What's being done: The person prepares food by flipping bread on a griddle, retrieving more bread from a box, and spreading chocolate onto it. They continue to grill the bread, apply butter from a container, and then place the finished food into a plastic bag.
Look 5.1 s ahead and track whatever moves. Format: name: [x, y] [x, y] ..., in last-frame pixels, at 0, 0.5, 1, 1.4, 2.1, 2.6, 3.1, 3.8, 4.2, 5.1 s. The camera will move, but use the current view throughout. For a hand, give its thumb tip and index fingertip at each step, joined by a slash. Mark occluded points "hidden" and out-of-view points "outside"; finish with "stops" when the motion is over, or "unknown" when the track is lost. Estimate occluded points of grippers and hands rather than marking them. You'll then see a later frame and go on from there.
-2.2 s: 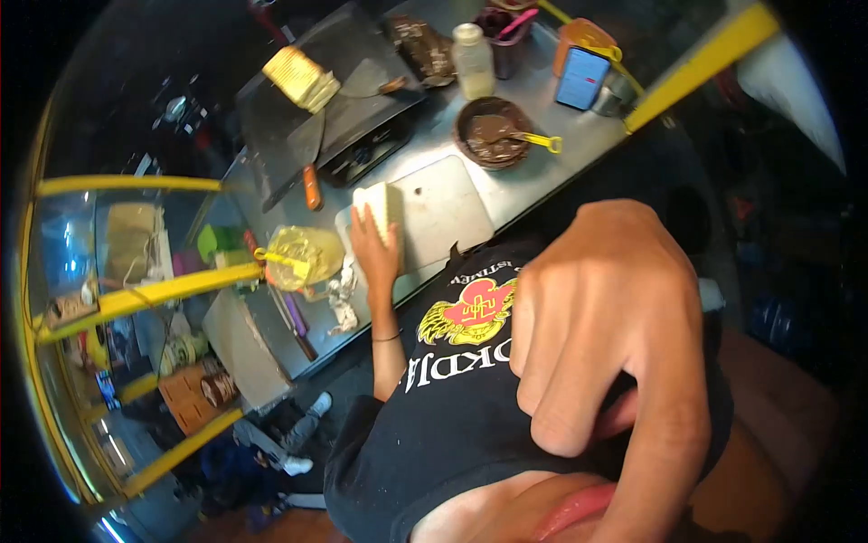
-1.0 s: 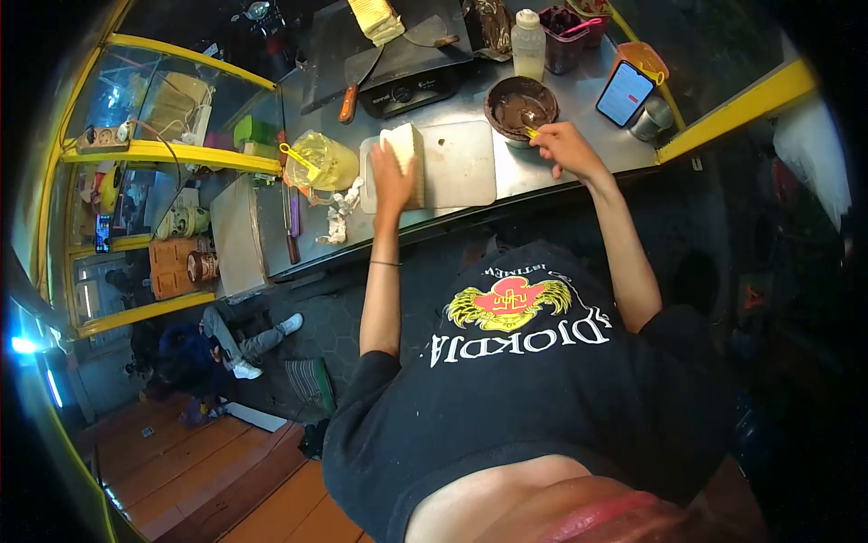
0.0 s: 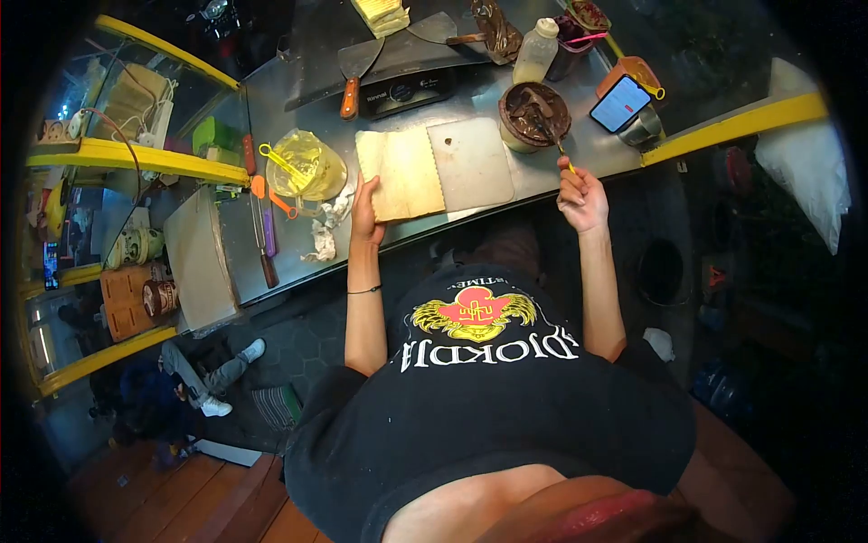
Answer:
chocolate-coated spatula with yellow handle: [557, 141] [559, 137] [464, 141] [414, 168] [424, 188] [420, 157] [418, 221] [439, 156] [441, 151] [426, 139]
left hand: [375, 175]/[375, 158] [367, 159]/[383, 148] [359, 164]/[373, 149] [358, 170]/[375, 155] [357, 169]/[365, 149] [358, 171]/[370, 153] [364, 172]/[380, 160] [361, 153]/[373, 134] [386, 145]/[381, 126] [360, 174]/[378, 160]
right hand: [575, 164]/[569, 157] [578, 158]/[570, 153] [493, 160]/[482, 169] [434, 184]/[432, 186] [455, 185]/[449, 180] [448, 170]/[442, 162] [453, 219]/[440, 211] [454, 165]/[443, 169] [447, 157]/[438, 160] [442, 146]/[438, 143]

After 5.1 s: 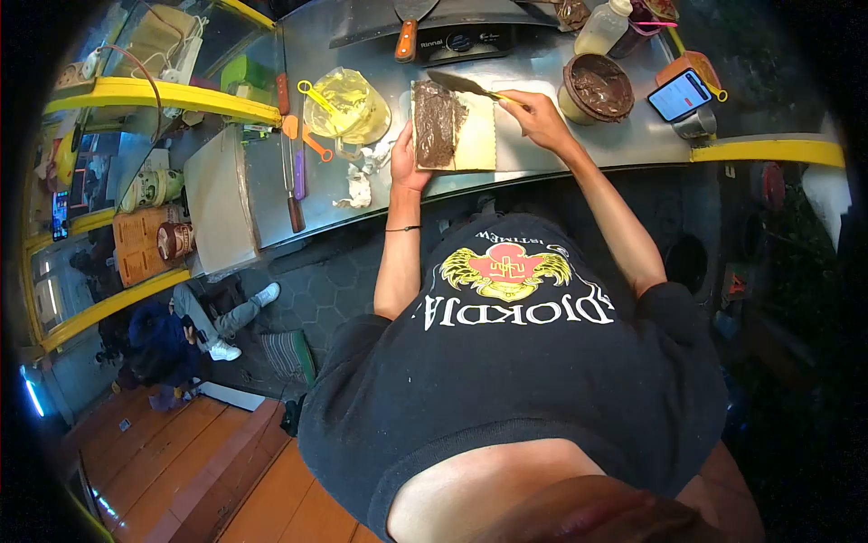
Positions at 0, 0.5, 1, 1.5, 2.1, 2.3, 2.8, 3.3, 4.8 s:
pale split bread loaf: [454, 128] [454, 126] [452, 125] [453, 123] [472, 124] [460, 121] [473, 116] stops
chocolate-coated spatula with yellow handle: [486, 92] [515, 98] [503, 160] [587, 116] [624, 106] [624, 106] hidden hidden hidden
metal scraper with orange wooden handle: [408, 24] [408, 24] [408, 24] [408, 24] [408, 24] [408, 24] [408, 24] [394, 10] [393, 23]
left hand: [407, 120]/[429, 108] [407, 119]/[430, 107] [408, 115]/[429, 103] [412, 111]/[430, 98] [464, 112]/[444, 98] [431, 105]/[440, 96] [426, 87]/[439, 82] [393, 23]/[406, 41] [410, 48]/[424, 48]
right hand: [504, 103]/[498, 99] [534, 111]/[529, 105] [538, 155]/[527, 151] [602, 131]/[598, 130] [505, 117]/[498, 122] [470, 117]/[465, 118] [558, 8]/[566, 6] outside [585, 35]/[592, 25]

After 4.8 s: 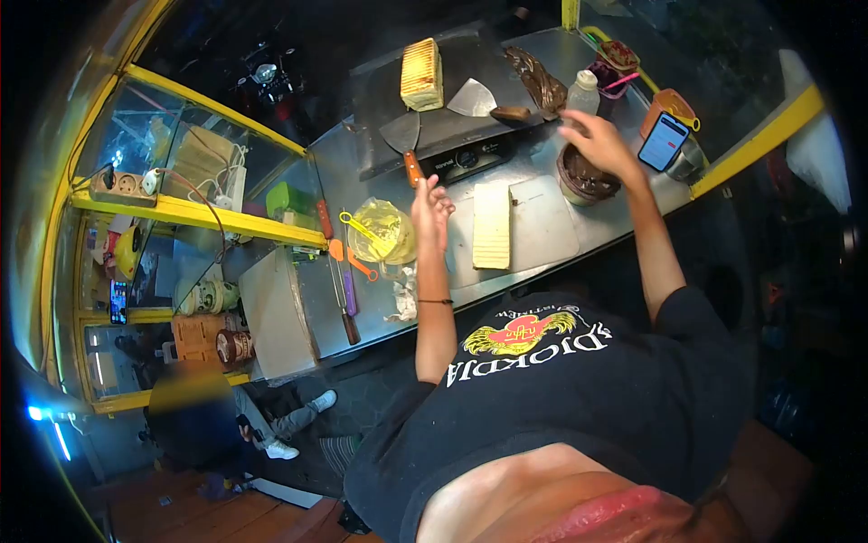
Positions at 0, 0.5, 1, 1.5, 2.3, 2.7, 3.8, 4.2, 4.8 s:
pale split bread loaf: [491, 225] [494, 225] [477, 226] [489, 288] [494, 220] [473, 228] stops
chocolate-coated spatula with yellow handle: hidden [612, 176] [613, 178] [607, 185] [623, 185] [513, 210] [503, 251] [506, 259] [508, 232]
left hand: [426, 177]/[438, 174] [493, 221]/[475, 193] [446, 219]/[463, 209] [502, 441]/[655, 456] [508, 228]/[485, 196] [436, 220]/[451, 207] [439, 214]/[451, 198] [442, 216]/[455, 204] [439, 216]/[455, 208]
right hand: [562, 128]/[566, 115] [626, 175]/[629, 187] [626, 181]/[623, 191] [621, 190]/[616, 196] [647, 195]/[636, 202] [542, 223]/[536, 226] [528, 253]/[522, 248] [528, 264]/[522, 261] [533, 235]/[523, 243]

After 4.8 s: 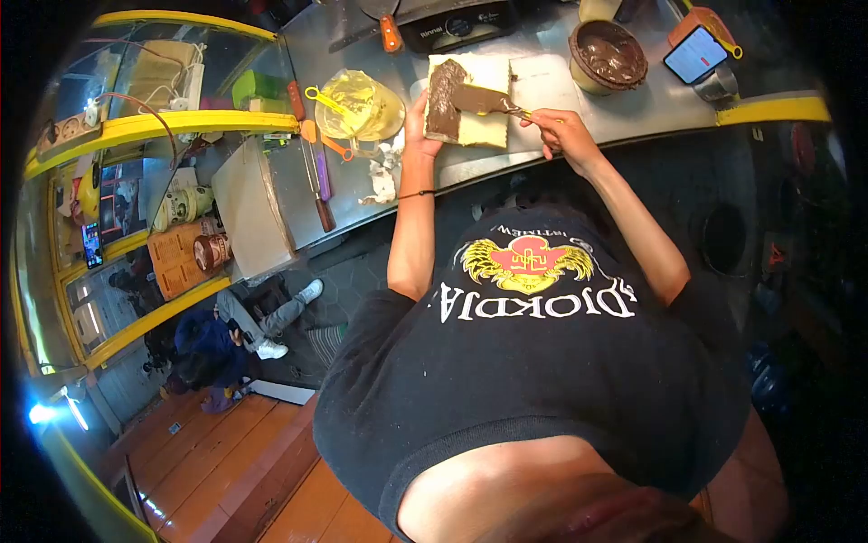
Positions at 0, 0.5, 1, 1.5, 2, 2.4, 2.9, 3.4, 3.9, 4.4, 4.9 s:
pale split bread loaf: [467, 102] [467, 97] [473, 99] [465, 98] [467, 102] [465, 101] [467, 103] [466, 102] [466, 97] [484, 101] [484, 101]
chocolate-coated spatula with yellow handle: [505, 106] [506, 128] [522, 64] [479, 74] [484, 72] [488, 93] [494, 135] [527, 89] [523, 128] outside outside
metal scraper with orange wooden handle: [388, 19] [388, 19] [388, 19] [388, 19] [388, 19] [388, 19] [388, 19] [388, 19] [388, 19] [388, 19] [349, 6]
left hand: [423, 87]/[442, 78] [424, 74]/[441, 59] [446, 72]/[450, 48] [431, 76]/[443, 57] [422, 78]/[433, 58] [420, 85]/[436, 70] [421, 91]/[438, 80] [423, 86]/[443, 76] [425, 76]/[442, 67] [365, 38]/[402, 32] [348, 15]/[358, 35]
right hand: [535, 113]/[522, 121] [529, 142]/[524, 143] [535, 70]/[521, 73] [492, 82]/[485, 88] [520, 89]/[513, 77] [523, 107]/[515, 96] [527, 130]/[517, 123] [553, 102]/[546, 100] [555, 114]/[545, 111] outside outside

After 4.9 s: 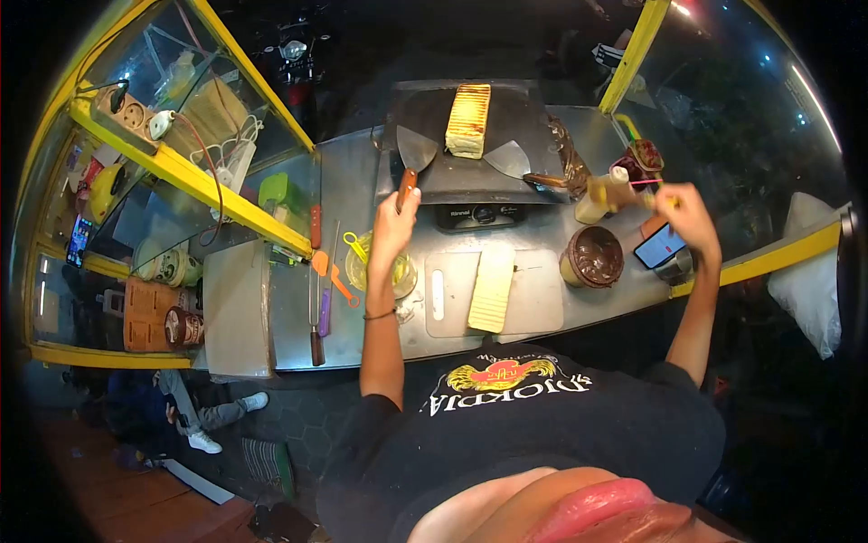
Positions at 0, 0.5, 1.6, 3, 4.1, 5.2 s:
chocolate-coated spatula with yellow handle: [643, 198] [497, 84] [623, 272] stops
toasted bread loaf: [468, 121] [468, 122] [488, 120] [459, 117] [468, 119] [529, 127]
metal scraper with orange wooden handle: [411, 170] [426, 186] [408, 135] [412, 131] [398, 166] [480, 168]
metal scraper with dark brown handle: [525, 172] [525, 172] [525, 172] [497, 144] [506, 114] [555, 140]
left hand: [418, 187]/[416, 206] [428, 204]/[427, 222] [424, 149]/[418, 164] [402, 147]/[389, 152] [388, 174]/[393, 195] [483, 181]/[475, 196]
right hand: [651, 195]/[654, 204] [526, 87]/[528, 97] [630, 225]/[634, 215] [514, 144]/[515, 140] [520, 121]/[524, 116] [568, 159]/[567, 152]

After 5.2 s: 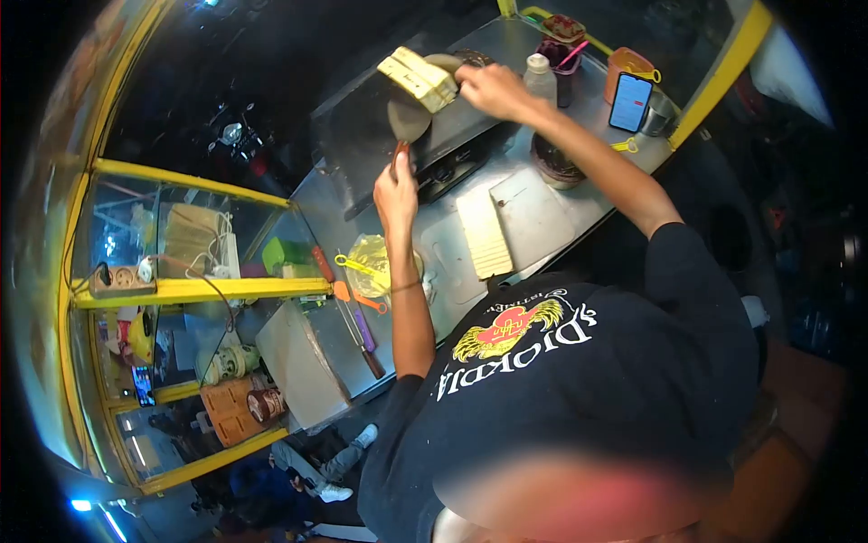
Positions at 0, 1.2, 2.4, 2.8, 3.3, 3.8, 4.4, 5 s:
pale split bread loaf: [484, 233] [483, 231] [460, 248] stops
toasted bread loaf: [418, 79] hidden [346, 156] [346, 156] [346, 156] hidden hidden hidden
metal scraper with orange wooden handle: [406, 138] [414, 174] stops
metal scraper with dark brown handle: [454, 72] [467, 105] stops
clear plastic butter jug: [374, 266] [374, 266] [376, 268] [390, 280] [399, 284] [409, 280] [370, 289] [367, 286]
yellow plastic butter spatula: [359, 266] [359, 266] [356, 275] [398, 267] [424, 285] [426, 272] [464, 252] [471, 264]
left hand: [403, 151]/[410, 166] [490, 237]/[449, 220] [396, 301]/[362, 302] [397, 310]/[357, 300] [405, 318]/[367, 301] [418, 312]/[381, 298] [392, 307]/[365, 310] [446, 289]/[437, 286]
right hand: [466, 81]/[463, 76] [559, 237]/[549, 235] [324, 277]/[314, 276] [381, 278]/[384, 266] [415, 294]/[413, 288] [428, 275]/[427, 277] [475, 240]/[472, 250] [487, 248]/[478, 248]

